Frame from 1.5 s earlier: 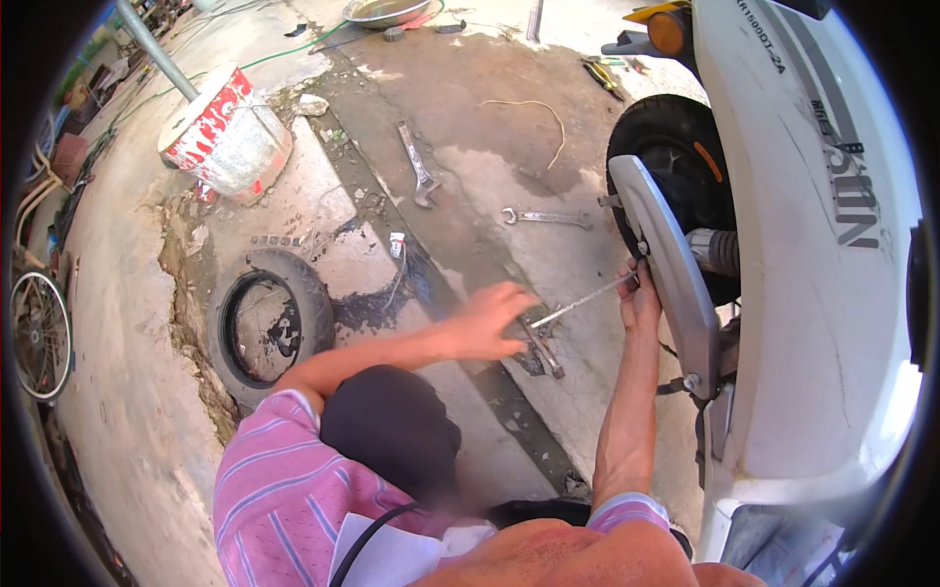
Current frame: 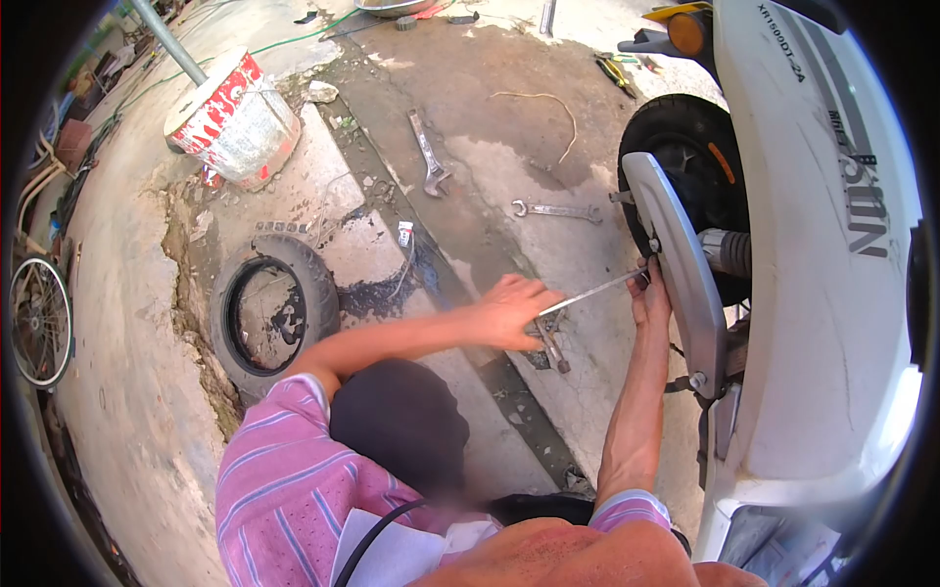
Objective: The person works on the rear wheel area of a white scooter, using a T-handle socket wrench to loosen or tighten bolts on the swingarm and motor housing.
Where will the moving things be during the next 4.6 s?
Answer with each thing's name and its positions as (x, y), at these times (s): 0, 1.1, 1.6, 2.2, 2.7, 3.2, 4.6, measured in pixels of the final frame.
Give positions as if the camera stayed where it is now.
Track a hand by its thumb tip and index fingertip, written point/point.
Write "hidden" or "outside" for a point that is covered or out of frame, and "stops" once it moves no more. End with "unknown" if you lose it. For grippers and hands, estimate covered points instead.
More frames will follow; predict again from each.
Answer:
left hand: (536, 334)/(562, 293) (565, 330)/(580, 296) (548, 332)/(572, 296) (540, 328)/(570, 292) (534, 255)/(533, 268) (579, 321)/(557, 322) (532, 286)/(532, 292)
right hand: (650, 258)/(648, 255) (653, 260)/(649, 255) (629, 264)/(627, 263) (541, 344)/(555, 339) (539, 342)/(551, 344) (520, 310)/(529, 305) (531, 330)/(535, 314)

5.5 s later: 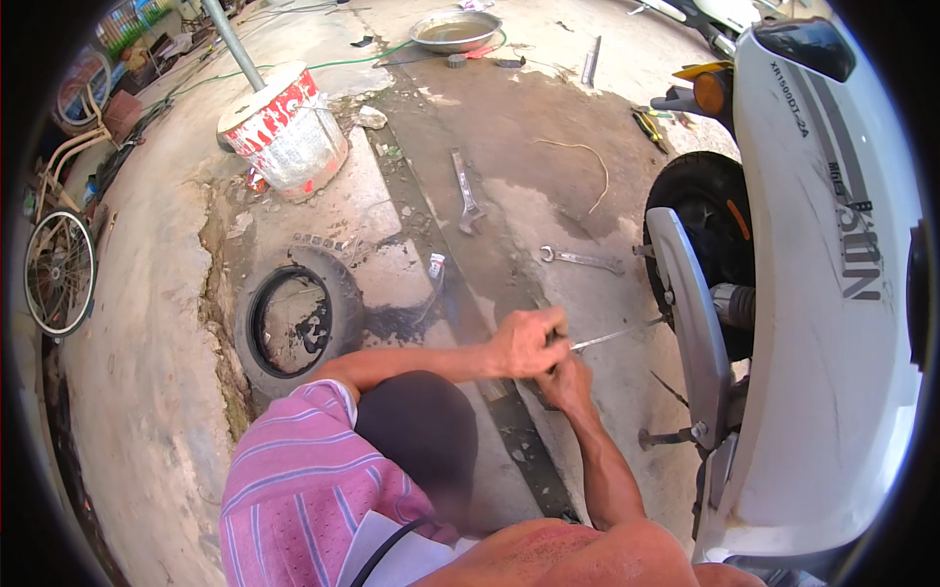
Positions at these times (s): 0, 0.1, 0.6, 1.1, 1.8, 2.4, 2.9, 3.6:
left hand: (566, 343)/(558, 334) (574, 375)/(569, 361) (554, 309)/(549, 294) (573, 335)/(565, 352) (579, 331)/(555, 329) (568, 346)/(562, 350) (590, 400)/(574, 393) (582, 389)/(612, 350)
right hand: (535, 372)/(549, 350) (541, 354)/(556, 329) (530, 342)/(543, 340) (580, 353)/(560, 367) (551, 388)/(560, 382) (537, 363)/(549, 360) (547, 365)/(556, 354) (558, 388)/(573, 403)

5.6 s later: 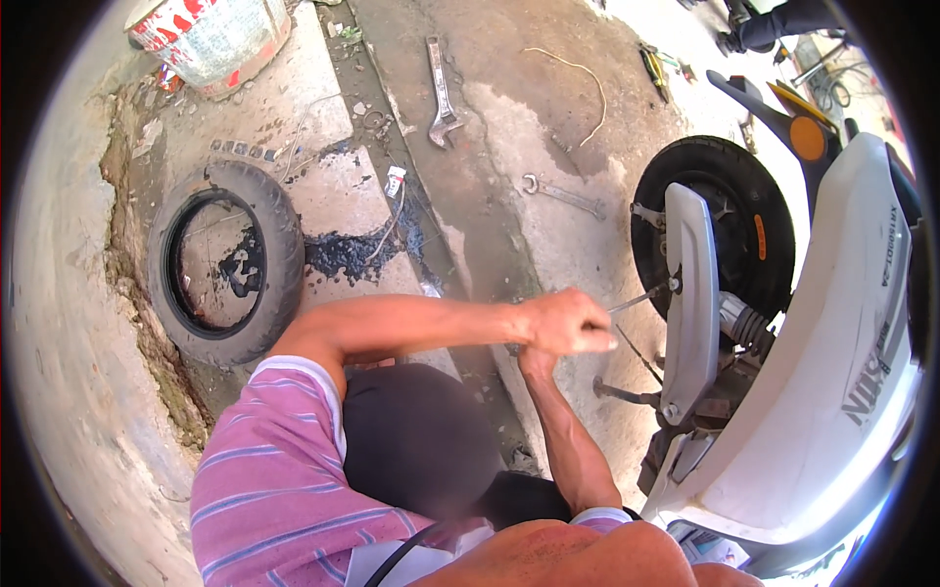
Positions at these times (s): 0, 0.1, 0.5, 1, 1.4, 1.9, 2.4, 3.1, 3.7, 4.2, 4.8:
T-handle socket wrench: (620, 307) (611, 314) (590, 314) (595, 315) (594, 315) (595, 313) (593, 313) (591, 313) (615, 304) (625, 302) (589, 300)
left hand: (612, 354)/(594, 350) (609, 381)/(590, 367) (592, 390)/(588, 371) (554, 300)/(533, 317) (561, 302)/(534, 315) (557, 309)/(534, 304) (573, 253)/(564, 277) (588, 264)/(578, 284) (599, 316)/(585, 325) (620, 315)/(597, 327) (601, 277)/(586, 294)
right hand: (560, 325)/(564, 316) (533, 304)/(523, 296) (533, 294)/(525, 283) (535, 336)/(536, 333) (535, 341)/(535, 354) (534, 357)/(536, 351) (534, 351)/(537, 342) (519, 311)/(527, 310) (522, 295)/(536, 287) (530, 288)/(535, 282) (527, 305)/(536, 278)

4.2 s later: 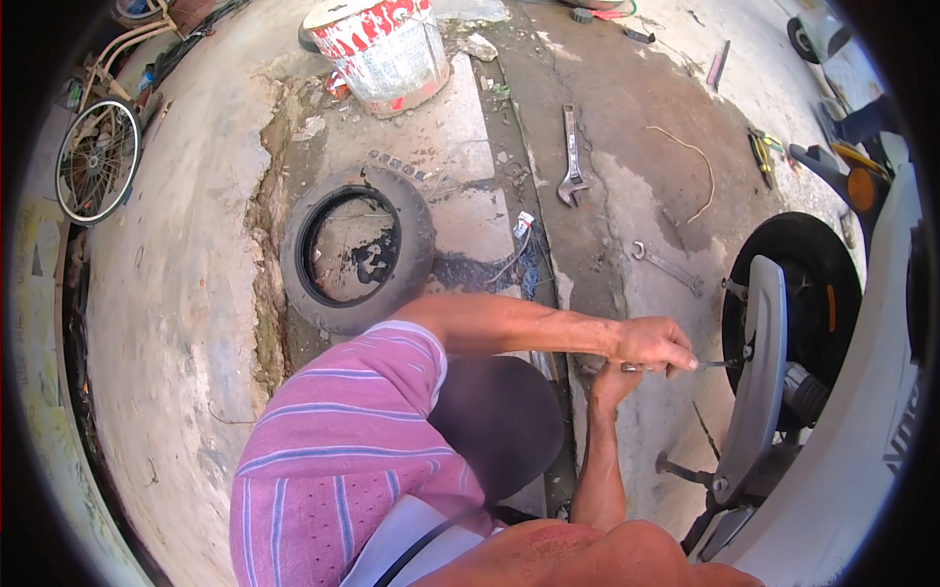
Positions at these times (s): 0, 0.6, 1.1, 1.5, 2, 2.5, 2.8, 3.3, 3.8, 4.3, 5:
T-handle socket wrench: (699, 364) (670, 355) (650, 364) (658, 359) (661, 359) (659, 362) (659, 362) (661, 361) (663, 360) (620, 345) (617, 342)
black brake cable with rod end: (711, 440) (711, 440) (711, 440) (711, 440) (711, 440) (711, 440) (711, 440) (711, 440) (711, 437) (716, 415) (714, 436)
left hand: (689, 367)/(668, 377) (679, 329)/(663, 343) (657, 284)/(650, 306) (658, 277)/(652, 296) (658, 268)/(653, 296) (662, 290)/(654, 311) (657, 303)/(648, 314) (662, 300)/(653, 313) (652, 275)/(643, 298) (613, 279)/(608, 295) (601, 277)/(600, 288)
right hand: (619, 341)/(625, 338) (612, 353)/(626, 334) (635, 367)/(629, 362) (646, 361)/(637, 360) (646, 361)/(638, 362) (609, 364)/(611, 368) (609, 367)/(613, 369) (609, 365)/(615, 365) (705, 429)/(697, 432) (721, 417)/(716, 407) (732, 442)/(724, 429)

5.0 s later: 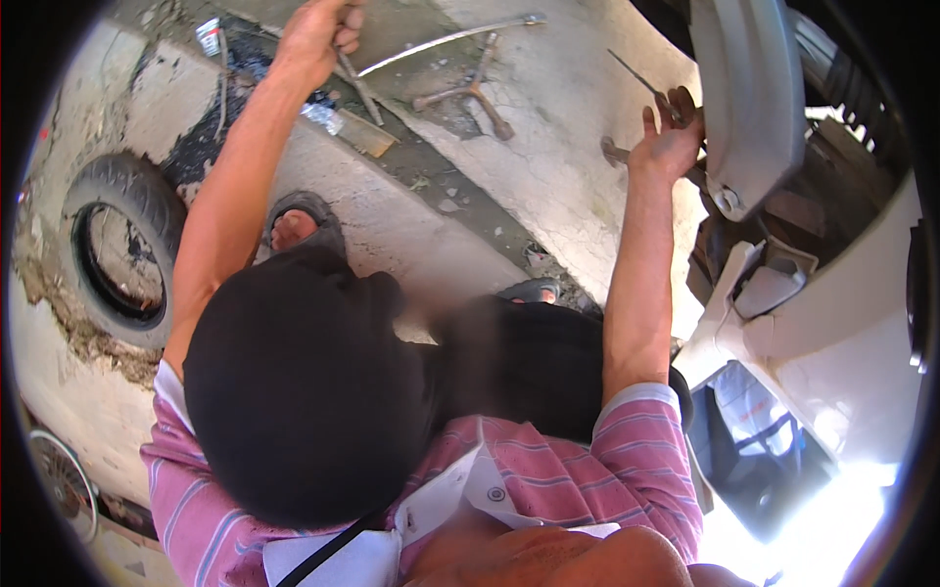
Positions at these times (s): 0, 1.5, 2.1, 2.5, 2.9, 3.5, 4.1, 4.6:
T-handle socket wrench: (429, 44) (436, 98) stops
silver swingarm cover: (749, 73) (721, 148) (708, 140) (696, 119) (662, 96) (652, 83) (649, 87) (633, 88)
black brake cable with rod end: (673, 110) (685, 166) (677, 158) (652, 151) (675, 129) (659, 115) hidden hidden
left hand: outside/(357, 2) (769, 165)/(787, 144) (731, 133)/(757, 123) (727, 115)/(751, 108) (692, 104)/(711, 86) (676, 70)/(686, 45) (678, 90)/(723, 73) (656, 92)/(718, 66)
right hand: (702, 111)/(678, 92) (650, 103)/(645, 100) (579, 76)/(581, 65) (561, 80)/(538, 78) (579, 49)/(572, 36) (556, 42)/(530, 43) (620, 21)/(610, 5) (638, 66)/(622, 50)

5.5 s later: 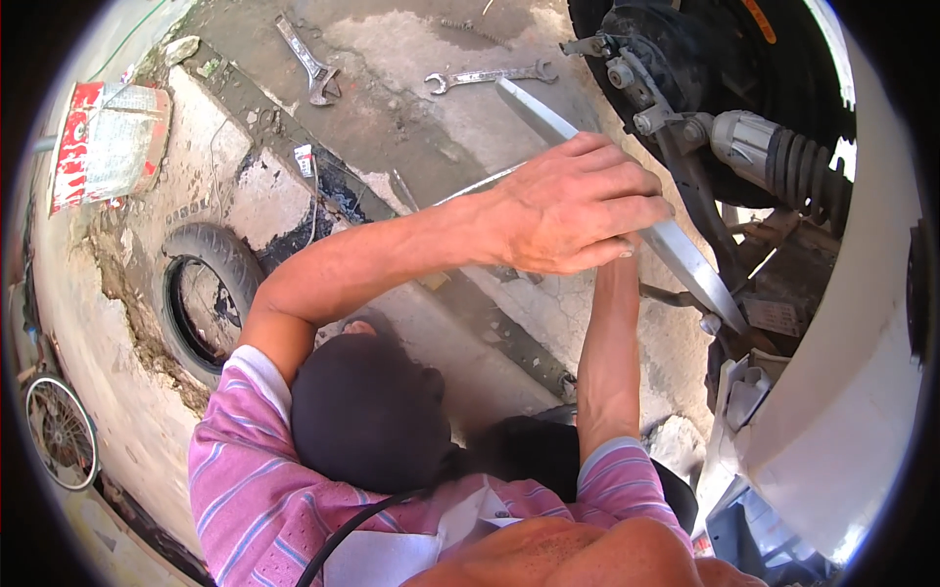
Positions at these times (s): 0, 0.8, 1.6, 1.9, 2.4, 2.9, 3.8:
T-handle socket wrench: (473, 186) (473, 186) (473, 186) (473, 186) (473, 186) (473, 186) (502, 191)
black brake cable with rod end: hidden (631, 160) (629, 161) (640, 167) (645, 170) (651, 173) hidden
left hand: (618, 244)/(662, 211) (617, 247)/(665, 210) (620, 237)/(663, 209) (613, 224)/(654, 198) (614, 223)/(651, 199) (569, 218)/(597, 192) (518, 192)/(530, 178)
right hand: (638, 168)/(620, 143) (651, 211)/(639, 208) (649, 221)/(639, 209) (663, 216)/(656, 196) (640, 140)/(620, 136) (659, 193)/(668, 184) (654, 164)/(649, 161)

